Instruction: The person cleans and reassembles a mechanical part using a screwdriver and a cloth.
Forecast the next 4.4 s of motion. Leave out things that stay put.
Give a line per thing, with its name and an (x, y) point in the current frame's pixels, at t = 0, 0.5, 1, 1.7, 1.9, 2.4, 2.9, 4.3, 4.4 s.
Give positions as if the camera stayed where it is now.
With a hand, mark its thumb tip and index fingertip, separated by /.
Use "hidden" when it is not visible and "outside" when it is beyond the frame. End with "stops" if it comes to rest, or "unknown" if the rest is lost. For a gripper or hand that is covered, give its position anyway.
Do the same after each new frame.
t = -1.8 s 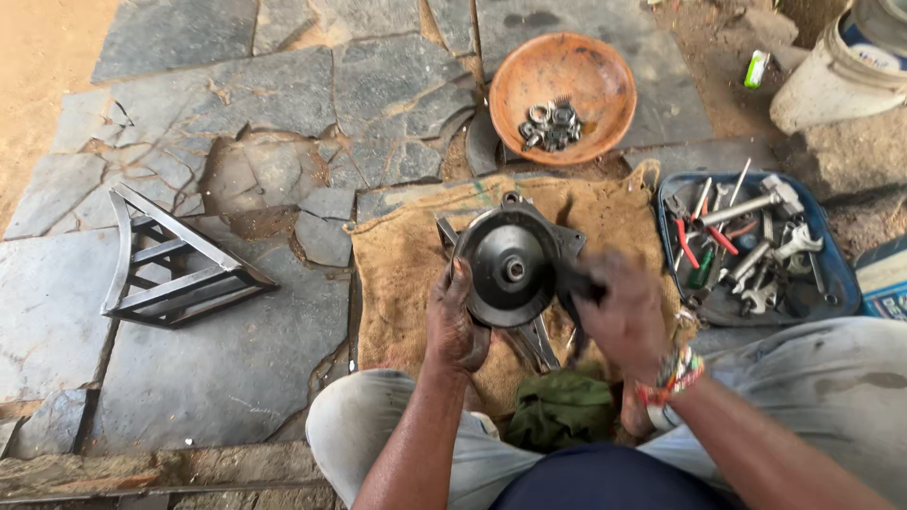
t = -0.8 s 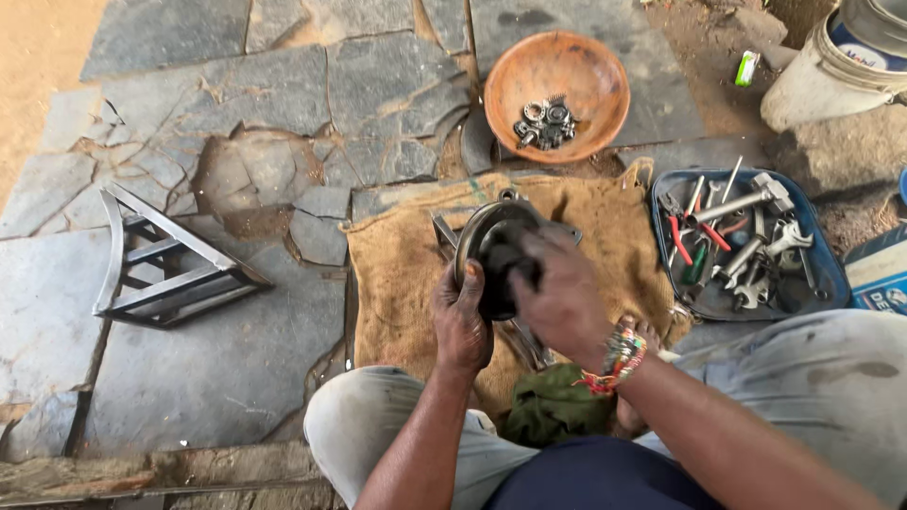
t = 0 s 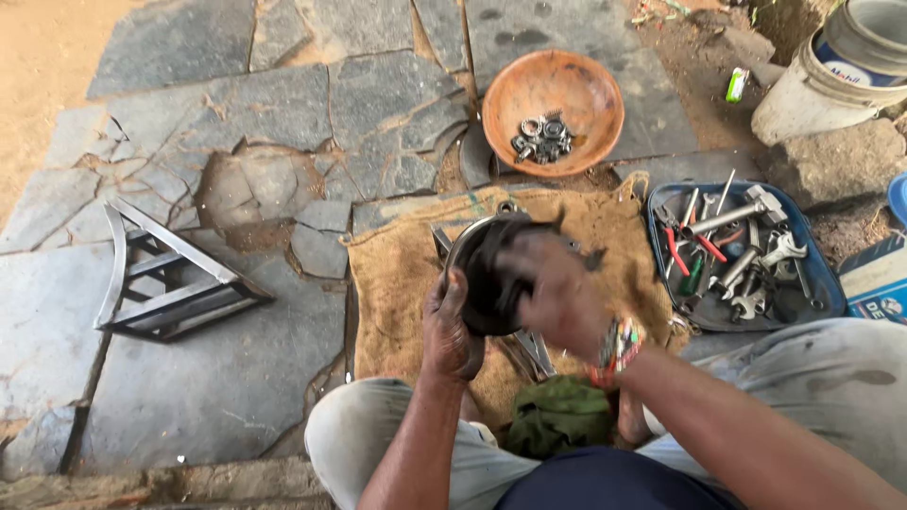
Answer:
round dark metal pulley: (490, 273) (504, 275) (495, 270) (501, 271) (499, 268) (493, 268) (486, 274) (487, 305) (486, 304)
black cleaning rag: (507, 262) (545, 252) (537, 259) (525, 308) (542, 263) (475, 325) (526, 268) (487, 311) (512, 311)
left hand: (460, 276)/(471, 264) (465, 276)/(479, 264) (448, 271)/(465, 254) (455, 273)/(469, 261) (454, 271)/(468, 259) (442, 272)/(466, 261) (431, 274)/(453, 255) (426, 283)/(490, 266) (427, 282)/(487, 268)
right hand: (520, 291)/(505, 256) (546, 251)/(546, 229) (538, 276)/(531, 253) (537, 311)/(534, 282) (547, 278)/(547, 250) (488, 337)/(476, 306) (530, 303)/(524, 279) (483, 318)/(485, 286) (481, 353)/(472, 323)

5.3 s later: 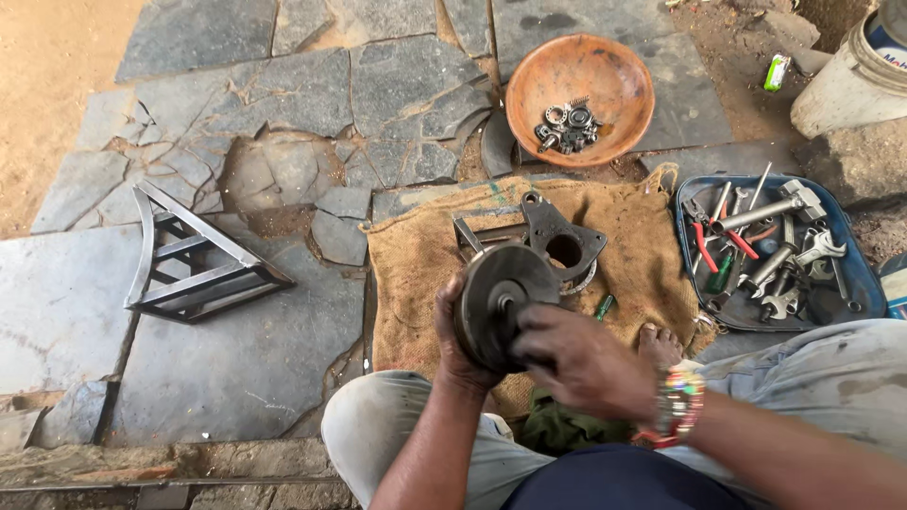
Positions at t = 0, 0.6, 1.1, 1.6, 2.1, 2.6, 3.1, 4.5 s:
round dark metal pulley: (506, 306) (503, 305) (503, 303) (507, 310) (508, 320) (515, 312) (496, 311) (521, 329)
black cleaning rag: (530, 347) (523, 297) (549, 373) (532, 297) (517, 327) (553, 253) (530, 378) (567, 349)
left hand: (450, 276)/(503, 260) (476, 280)/(516, 271) (446, 282)/(495, 254) (459, 284)/(510, 255) (459, 284)/(509, 267) (465, 282)/(514, 269) (455, 289)/(497, 264) (466, 291)/(532, 260)
right hand: (531, 362)/(522, 345) (520, 306)/(522, 289) (568, 335)/(561, 321) (521, 307)/(519, 286) (542, 357)/(520, 347) (554, 329)/(522, 303) (521, 340)/(506, 338) (585, 363)/(557, 326)

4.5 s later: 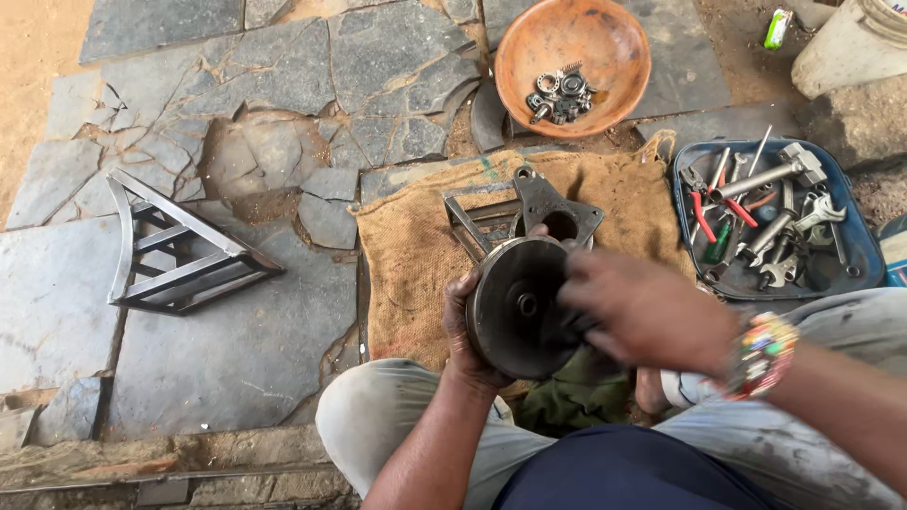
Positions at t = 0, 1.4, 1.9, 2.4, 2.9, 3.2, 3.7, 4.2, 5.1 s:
round dark metal pulley: (526, 306) (539, 282) (542, 321) (531, 303) (530, 305) (518, 301) (517, 305) (532, 291) (491, 288)
black cleaning rag: (574, 326) (535, 373) (567, 326) (568, 355) (555, 303) (545, 398) (521, 279) (460, 353) (559, 241)
left hand: (467, 267)/(536, 233) (522, 293)/(543, 221) (515, 287)/(552, 244) (499, 281)/(543, 240) (476, 269)/(538, 234) (469, 272)/(519, 250) (472, 267)/(528, 230) (470, 263)/(514, 241) (407, 264)/(466, 231)
right hand: (592, 340)/(563, 302) (549, 326)/(540, 311) (554, 324)/(552, 297) (557, 329)/(556, 311) (565, 316)/(536, 286) (536, 351)/(533, 341) (527, 287)/(538, 251) (472, 370)/(474, 340) (574, 265)/(580, 235)

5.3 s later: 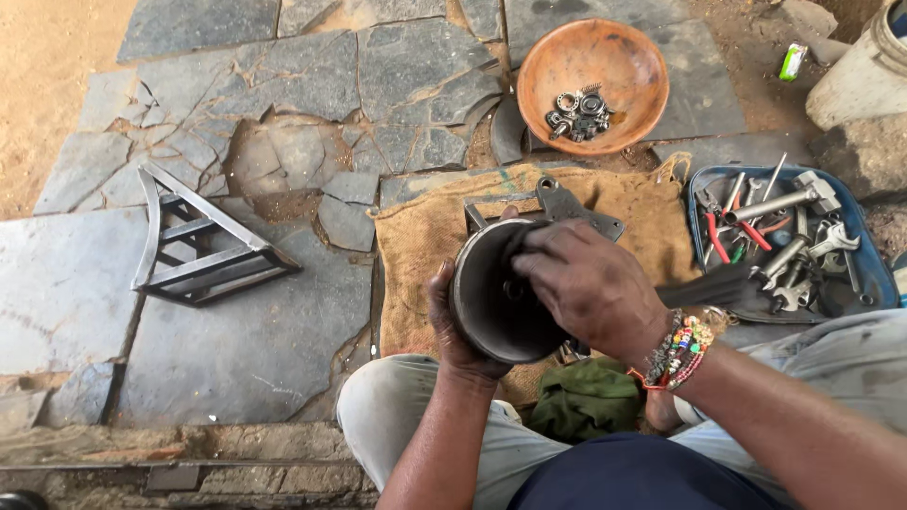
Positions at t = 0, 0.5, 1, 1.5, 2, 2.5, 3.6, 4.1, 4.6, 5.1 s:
round dark metal pulley: (512, 292) (508, 293) (505, 294) (518, 292) (562, 295) (589, 307) (581, 297) (554, 295) (560, 292) (553, 279)
black cleaning rag: (546, 234) (582, 320) (574, 346) (563, 352) (655, 349) (650, 299) (630, 311) (599, 327) (605, 313) (605, 286)
left hand: (446, 264)/(505, 235) (438, 264)/(493, 235) (443, 270)/(501, 232) (469, 267)/(515, 247) (525, 291)/(518, 274) (590, 319)/(575, 308) (582, 316)/(567, 305) (561, 301)/(547, 297) (568, 307)/(545, 302) (561, 298)/(534, 287)
right hand: (535, 286)/(522, 266) (570, 297)/(571, 270) (566, 377)/(557, 349) (536, 363)/(538, 322) (646, 311)/(635, 282) (672, 321)/(651, 287) (639, 305)/(635, 288) (592, 300)/(588, 281) (621, 277)/(613, 268) (602, 258)/(602, 247)

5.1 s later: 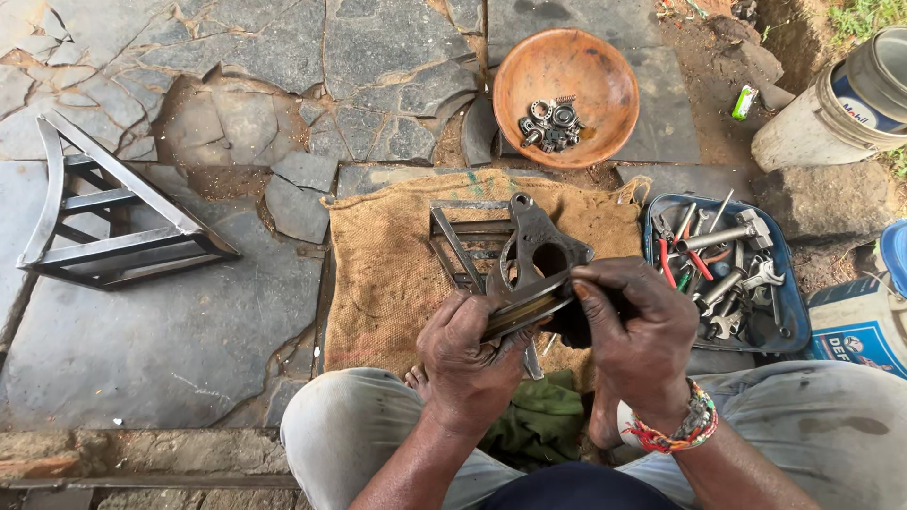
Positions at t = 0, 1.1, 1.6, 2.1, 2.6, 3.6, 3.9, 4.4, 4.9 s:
round dark metal pulley: (529, 303) (516, 315) (527, 305) (549, 302) (646, 333) (533, 218) (509, 212) (496, 232) (506, 222)
black cleaning rag: (581, 315) (540, 342) (579, 330) (577, 317) (635, 251) (558, 152) (541, 215) (528, 206) (539, 226)
left hand: (535, 324)/(509, 311) (515, 320)/(504, 315) (527, 325)/(513, 317) (543, 333)/(528, 312) (644, 379)/(663, 319) (515, 249)/(525, 207) (501, 252)/(501, 223) (496, 258)/(498, 242) (500, 254)/(494, 247)
right hand: (579, 284)/(581, 273) (540, 317)/(542, 304) (559, 315)/(562, 304) (586, 304)/(586, 280) (683, 240)/(623, 234) (561, 181)/(560, 174) (533, 189)/(538, 177) (513, 218)/(523, 199) (547, 205)/(538, 198)

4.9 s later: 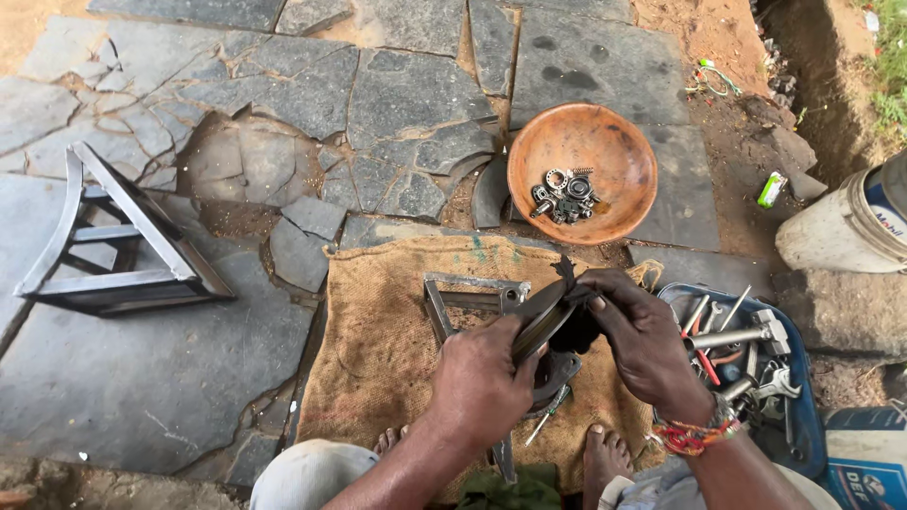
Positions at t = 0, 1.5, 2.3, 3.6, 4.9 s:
round dark metal pulley: (543, 320) (537, 337) (536, 311) (546, 318) (525, 302)
black cleaning rag: (577, 323) (565, 332) (564, 326) (571, 311) (551, 310)
left hand: (532, 357)/(525, 345) (532, 354)/(530, 327) (517, 352)/(518, 324) (533, 358)/(528, 323) (517, 323)/(521, 314)
right hand: (589, 304)/(579, 291) (574, 292)/(566, 287) (570, 306)/(566, 291) (584, 295)/(572, 278) (569, 286)/(565, 274)

